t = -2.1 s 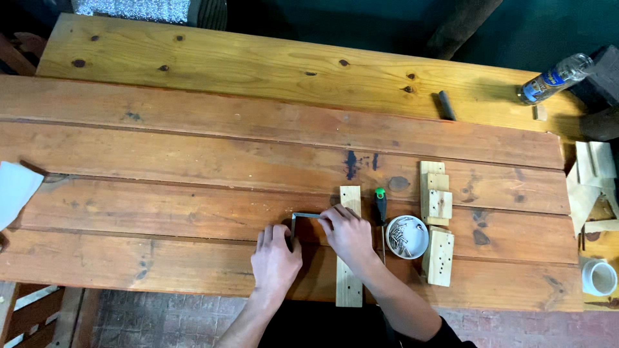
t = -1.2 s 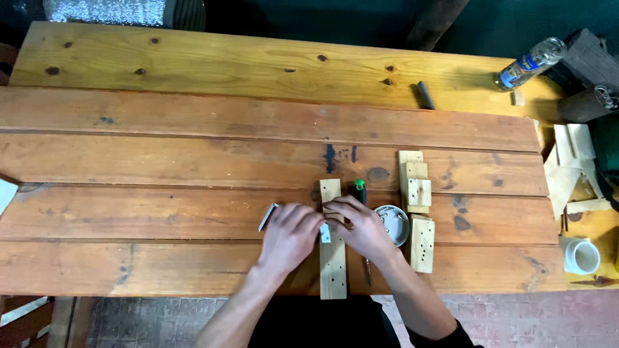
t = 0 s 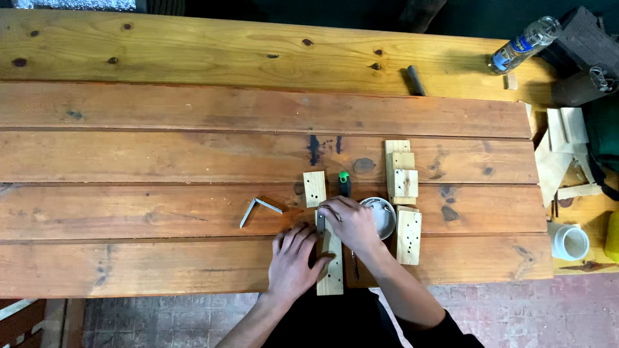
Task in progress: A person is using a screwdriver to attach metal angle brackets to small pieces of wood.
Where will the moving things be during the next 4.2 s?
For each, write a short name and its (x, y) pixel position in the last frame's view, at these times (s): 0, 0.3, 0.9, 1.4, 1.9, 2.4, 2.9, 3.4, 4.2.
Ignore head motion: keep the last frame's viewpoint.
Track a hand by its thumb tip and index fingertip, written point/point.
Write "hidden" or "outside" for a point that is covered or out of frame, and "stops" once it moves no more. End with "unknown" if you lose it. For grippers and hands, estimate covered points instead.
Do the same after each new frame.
small drilled wooden block: (314, 189) (314, 189) (315, 186) (319, 184) (328, 197) (327, 190) (320, 185) stops
left hand: (332, 255)/(317, 234) (329, 254)/(316, 233) (301, 186)/(305, 169) (310, 188)/(311, 178) (308, 210)/(314, 187) (306, 220)/(309, 209) (322, 252)/(319, 236) (327, 247)/(328, 228) (325, 247)/(331, 229)
right hand: (320, 208)/(325, 208) (325, 213)/(322, 201) (328, 187)/(323, 174) (328, 190)/(319, 175) (341, 205)/(336, 192) (336, 186)/(335, 173) (354, 197)/(351, 189) (369, 226)/(363, 225) (374, 224)/(369, 228)

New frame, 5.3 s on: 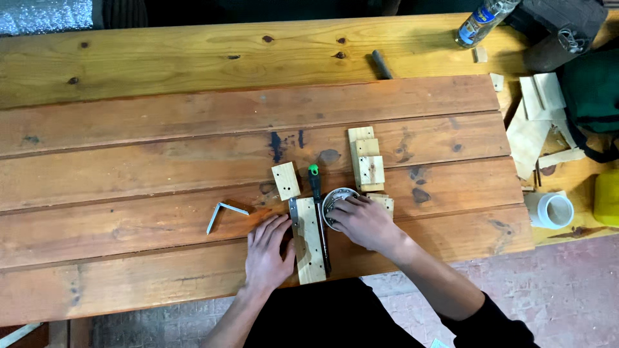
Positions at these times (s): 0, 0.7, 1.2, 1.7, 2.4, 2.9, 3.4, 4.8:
green and black screwdriver: (315, 185) (315, 185) (315, 185) (315, 185) (311, 183) (342, 197) (345, 225) (318, 234)
small metal screw: hidden (309, 226) (297, 223) (297, 224) hidden hidden (295, 219) (297, 218)
left hand: (290, 241)/(290, 221) (289, 236)/(290, 221) (294, 230)/(293, 224) (297, 229)/(294, 227) (296, 229)/(294, 226) (294, 228)/(294, 223) (297, 221)/(296, 217) (295, 223)/(297, 217)
right hand: (331, 222)/(333, 218) (313, 227)/(310, 224) (298, 223)/(303, 223) (304, 225)/(308, 224) (311, 201)/(325, 195) (342, 202)/(337, 193) (340, 229)/(330, 214) (297, 226)/(302, 224)

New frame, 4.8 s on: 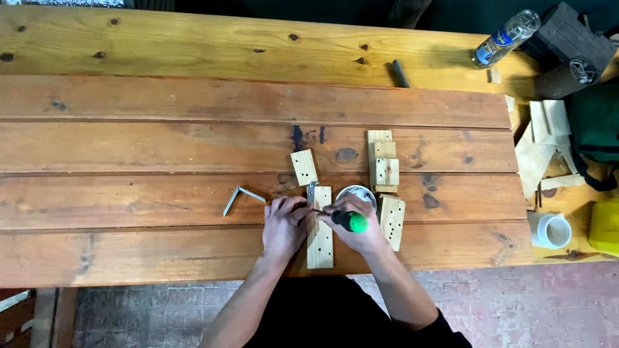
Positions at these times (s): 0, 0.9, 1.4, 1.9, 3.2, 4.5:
green and black screwdriver: (346, 220) (351, 214) (355, 218) (358, 223) (357, 206) (337, 176)
right hand: (319, 214)/(325, 213) (321, 215)/(323, 212) (320, 215)/(325, 211) (325, 216)/(326, 214) (321, 209)/(328, 209) (330, 219)/(344, 222)

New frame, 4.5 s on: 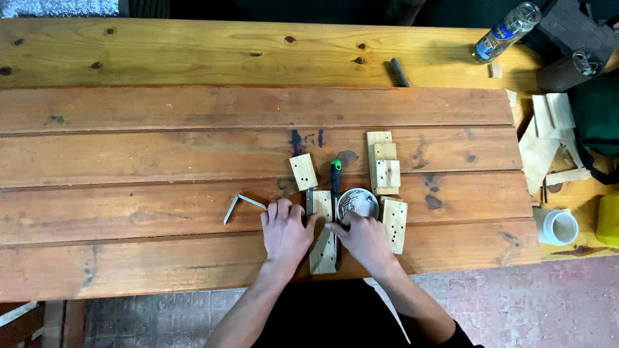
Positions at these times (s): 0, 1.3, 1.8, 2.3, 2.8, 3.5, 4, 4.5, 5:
metal angle bracket: (309, 201) (354, 216) (317, 217) (317, 214) (316, 215) (317, 211) stops
long drilled wooden plank: (322, 233) (317, 236) (311, 244) stops
green and black screwdriver: (336, 181) (332, 180) (332, 180) (332, 180) (332, 180) (332, 180) (334, 180) (402, 203) (416, 222)
left hand: (316, 218)/(301, 216) (321, 254)/(315, 232) (287, 239)/(288, 226) (292, 235)/(291, 233) (292, 226)/(299, 215) (322, 224)/(322, 224) (322, 225)/(323, 229) (316, 228)/(316, 232) (317, 225)/(320, 227)
right hand: (330, 224)/(344, 226) (345, 214)/(339, 207) (315, 202)/(319, 200) (321, 204)/(319, 196) (335, 220)/(333, 216) (335, 234)/(335, 230) (330, 236)/(336, 231) (344, 228)/(343, 223) (350, 225)/(351, 224)

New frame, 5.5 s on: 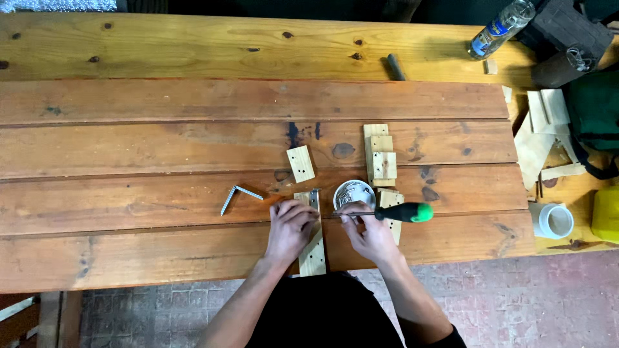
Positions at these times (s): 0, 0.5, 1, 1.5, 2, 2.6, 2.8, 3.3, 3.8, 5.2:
green and black screwdriver: (399, 213) (380, 212) (362, 225) (360, 226) (365, 226) (360, 225) (359, 229) (369, 221) (349, 233) (324, 175)
right hand: (343, 215)/(342, 213) (333, 213)/(331, 212) (325, 221)/(327, 217) (325, 222)/(328, 218) (326, 222)/(325, 219) (323, 221)/(322, 217) (322, 222)/(319, 216) (328, 220)/(325, 219) (319, 225)/(321, 221) (326, 225)/(333, 225)

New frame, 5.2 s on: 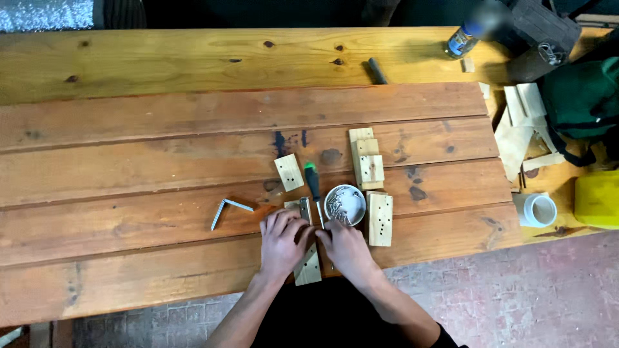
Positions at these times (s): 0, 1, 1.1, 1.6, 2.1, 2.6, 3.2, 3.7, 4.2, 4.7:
green and black screwdriver: (312, 183) (316, 184) (316, 184) (316, 184) (316, 184) (316, 184) (326, 181) (375, 211) (361, 211) (353, 217)
small metal screw: hidden hidden (339, 207) (311, 203) (303, 203) stops
left hand: (311, 225)/(307, 224) (307, 224)/(307, 221) (304, 221)/(304, 220) (297, 222)/(300, 214) (297, 220)/(298, 212) (306, 211)/(306, 206) (306, 209)/(305, 206) (305, 211)/(305, 206) stops
right hand: (318, 232)/(325, 231) (339, 208)/(342, 208) (340, 206)/(343, 208) (314, 206)/(312, 203) (309, 208)/(304, 208) (312, 215)/(308, 215) (323, 229)/(324, 226) (326, 209)/(331, 209) (317, 209)/(321, 205) (313, 214)/(319, 210)

